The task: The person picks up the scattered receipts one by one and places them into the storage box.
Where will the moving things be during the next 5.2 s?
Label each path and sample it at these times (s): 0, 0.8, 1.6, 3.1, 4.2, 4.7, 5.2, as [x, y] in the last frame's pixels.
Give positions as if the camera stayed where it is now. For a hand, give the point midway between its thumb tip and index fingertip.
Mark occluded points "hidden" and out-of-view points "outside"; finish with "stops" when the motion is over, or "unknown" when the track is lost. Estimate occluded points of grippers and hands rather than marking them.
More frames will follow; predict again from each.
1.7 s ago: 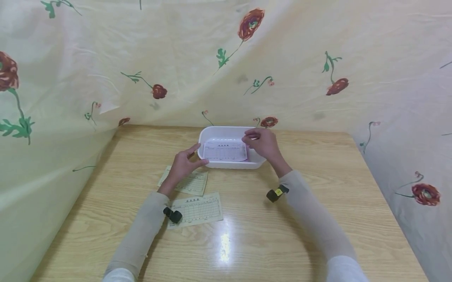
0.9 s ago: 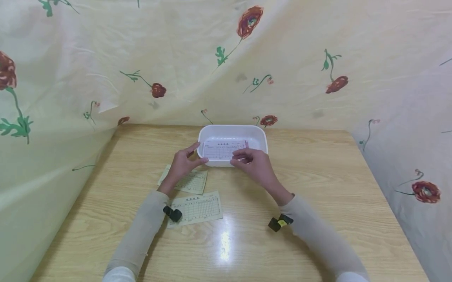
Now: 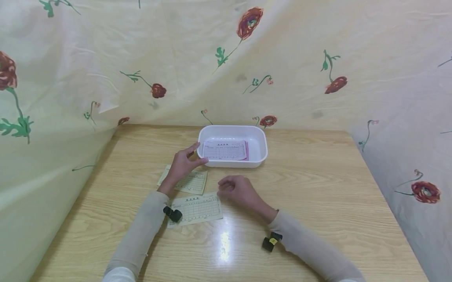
pale yellow receipt: [196, 209] [196, 209] [199, 211] [216, 191] [229, 153] [231, 145] [231, 142]
right hand: [225, 190] [222, 196] [224, 198] [247, 178] [261, 146] [263, 139] [261, 136]

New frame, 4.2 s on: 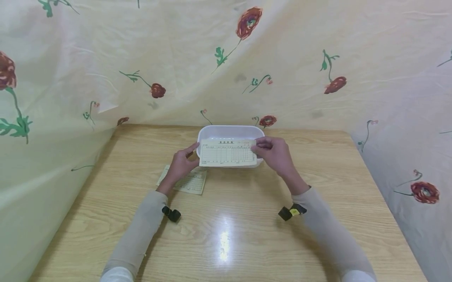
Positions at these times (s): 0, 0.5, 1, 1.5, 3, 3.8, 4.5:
pale yellow receipt: [228, 153] [230, 145] [230, 141] [227, 147] [224, 151] stops
right hand: [260, 146] [262, 139] [260, 136] [253, 139] [243, 139] [228, 165] [216, 175]

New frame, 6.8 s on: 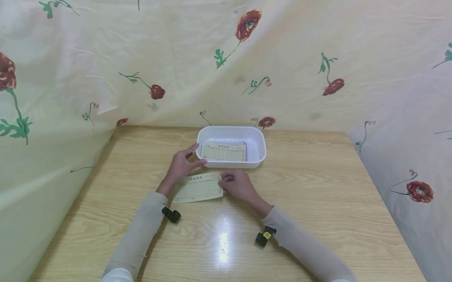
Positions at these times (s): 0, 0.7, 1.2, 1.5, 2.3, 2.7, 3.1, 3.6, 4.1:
pale yellow receipt: [198, 187] [216, 189] [220, 181] [223, 170] [226, 142] [224, 137] [224, 142] [222, 147] [223, 151]
right hand: [227, 181] [244, 179] [250, 174] [254, 163] [257, 138] [254, 133] [252, 137] stops

